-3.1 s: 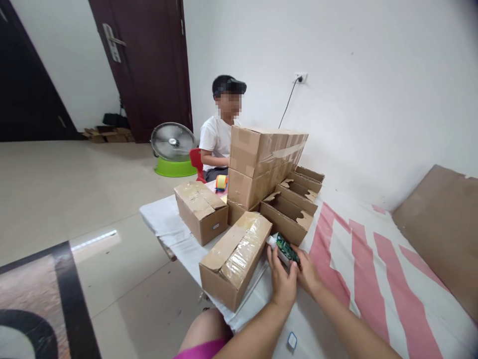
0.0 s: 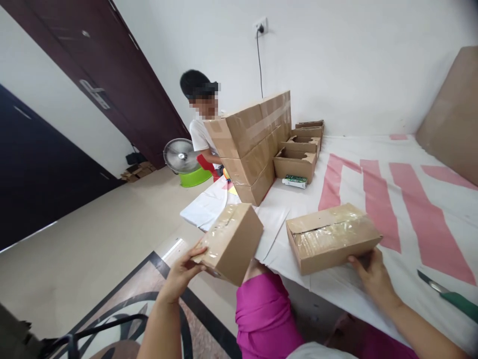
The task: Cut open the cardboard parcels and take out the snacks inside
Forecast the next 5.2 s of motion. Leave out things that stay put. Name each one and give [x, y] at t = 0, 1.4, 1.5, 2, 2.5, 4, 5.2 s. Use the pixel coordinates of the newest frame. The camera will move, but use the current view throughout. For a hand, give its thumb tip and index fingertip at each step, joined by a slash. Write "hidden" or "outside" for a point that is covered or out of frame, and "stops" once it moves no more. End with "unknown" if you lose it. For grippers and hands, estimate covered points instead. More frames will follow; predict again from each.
taped cardboard parcel: [332, 237] [353, 255] [352, 256] [352, 255] [350, 255] [356, 254] [356, 255]
taped cardboard parcel: [229, 242] [269, 205] stops
green utility knife: [453, 297] [437, 244] [383, 239] [429, 263] [402, 251] [447, 300] [391, 288]
left hand: [208, 261]/[207, 250] [313, 254]/[313, 246] [312, 255]/[313, 245] [311, 256]/[313, 247] [310, 255]/[301, 230] [321, 246]/[318, 238] [321, 249]/[321, 242]
right hand: [350, 254]/[361, 246] [447, 253]/[433, 230] [401, 248]/[375, 229] [454, 272]/[402, 256] [431, 259]/[387, 242] [457, 312]/[434, 282] [402, 303]/[383, 268]

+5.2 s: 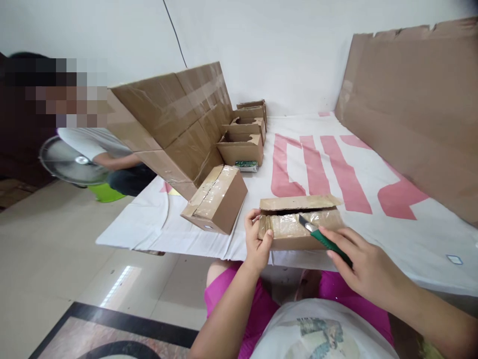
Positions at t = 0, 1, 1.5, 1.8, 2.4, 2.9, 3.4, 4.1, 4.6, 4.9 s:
green utility knife: [326, 241] [335, 226] [342, 242] [339, 236] [342, 234] [359, 241] [334, 250] [329, 249] [323, 236] [333, 248]
right hand: [333, 250]/[319, 227] [343, 238]/[331, 211] [349, 255]/[334, 228] [343, 248]/[331, 223] [342, 242]/[334, 220] [359, 250]/[349, 223] [346, 259]/[329, 232] [342, 260]/[324, 234] [335, 246]/[324, 223] [345, 257]/[329, 233]

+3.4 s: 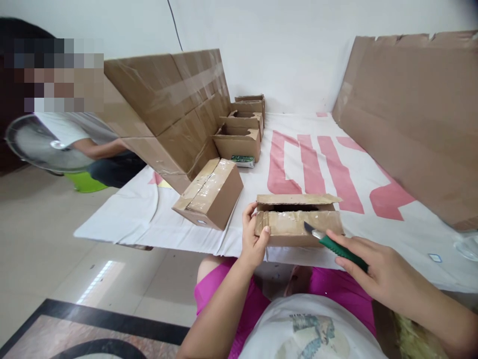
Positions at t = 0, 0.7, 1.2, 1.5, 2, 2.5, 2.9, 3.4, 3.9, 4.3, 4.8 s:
green utility knife: [335, 247] [332, 248] [326, 235] [335, 247] [326, 240] [327, 235] [349, 225] [365, 240] [375, 251] stops
right hand: [342, 256]/[326, 231] [338, 257]/[321, 232] [332, 244]/[322, 221] [341, 255]/[326, 232] [331, 248]/[320, 225] [328, 241]/[320, 223] [349, 229]/[344, 211] [359, 227]/[360, 222] [303, 211]/[301, 213] [340, 195]/[336, 197] [311, 232]/[306, 227]

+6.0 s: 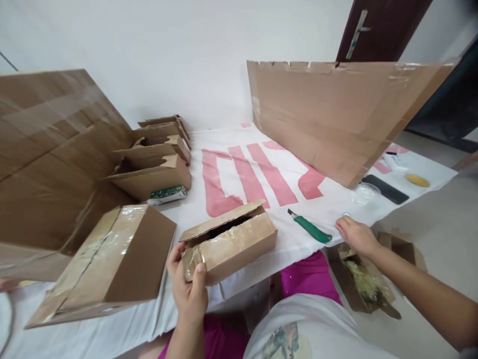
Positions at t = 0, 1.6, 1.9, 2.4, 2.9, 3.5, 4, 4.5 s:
taped cardboard parcel: [227, 242] [206, 280] [210, 278] [212, 264] [223, 248] [225, 203] [220, 200] [220, 200]
white snack pouch with chocolate squares: hidden [233, 253] [229, 256] [230, 236] [246, 172] [264, 250] [251, 223] [252, 190]
left hand: [201, 262]/[196, 249] [224, 295]/[215, 284] [224, 290]/[217, 279] [223, 285]/[216, 275] [205, 271]/[209, 262] [219, 229]/[187, 220] [223, 252]/[210, 233] [223, 223]/[206, 205]

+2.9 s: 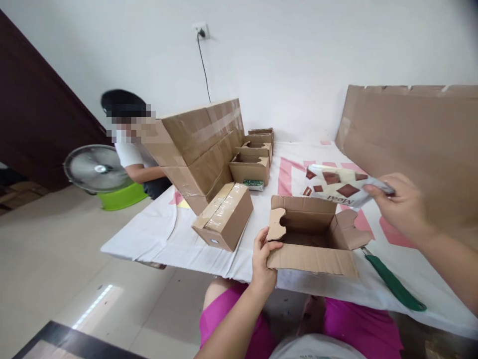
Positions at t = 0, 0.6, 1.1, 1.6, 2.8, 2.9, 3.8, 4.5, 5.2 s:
taped cardboard parcel: [314, 237] [311, 205] [335, 199] [335, 199] hidden hidden [242, 177] stops
taped cardboard parcel: [223, 215] [223, 215] [223, 215] [223, 215] [231, 239] [231, 248] [232, 248] [305, 242] [316, 241]
green utility knife: [391, 281] [391, 281] [391, 281] [391, 281] hidden hidden hidden hidden [347, 214]
white snack pouch with chocolate squares: [342, 185] [330, 263] [334, 230] [354, 202] hidden hidden [244, 195] stops
left hand: [276, 250]/[281, 246] [290, 225]/[270, 207] [301, 243]/[295, 223] [319, 218]/[309, 200] [205, 256]/[214, 237] [197, 266]/[210, 247] [200, 267]/[209, 251] [270, 252]/[280, 237] [287, 250]/[295, 238]
right hand: [366, 185]/[369, 191] [356, 253]/[351, 255] [349, 239]/[349, 232] [367, 214]/[371, 202] unknown

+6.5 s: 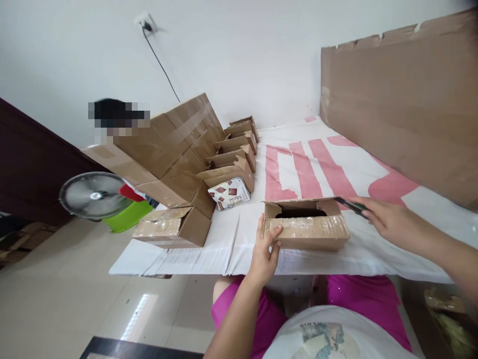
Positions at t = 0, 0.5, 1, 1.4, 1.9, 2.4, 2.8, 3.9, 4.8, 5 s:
taped cardboard parcel: [305, 224] [306, 224] [310, 235] [304, 225] [304, 229] stops
green utility knife: [357, 208] [360, 223] [382, 243] stops
small blue-edged white label: hidden hidden hidden hidden hidden [266, 244] [270, 250] [251, 244] [441, 238] [456, 249]
left hand: [276, 240]/[281, 227] [275, 241]/[266, 223] [277, 270]/[275, 245] [259, 244]/[256, 232] [285, 274]/[260, 221] [267, 239]/[269, 238] [260, 248]/[261, 250] [241, 253]/[245, 253] [296, 290]/[306, 295] [302, 291]/[312, 295]
right hand: [364, 212]/[356, 201] [353, 223]/[347, 216] [348, 230]/[342, 222] [327, 241]/[329, 228] [331, 237]/[334, 234] [330, 241]/[336, 235] [331, 244]/[335, 237] [334, 250]/[336, 234] [431, 237]/[437, 240] [453, 239]/[455, 247]

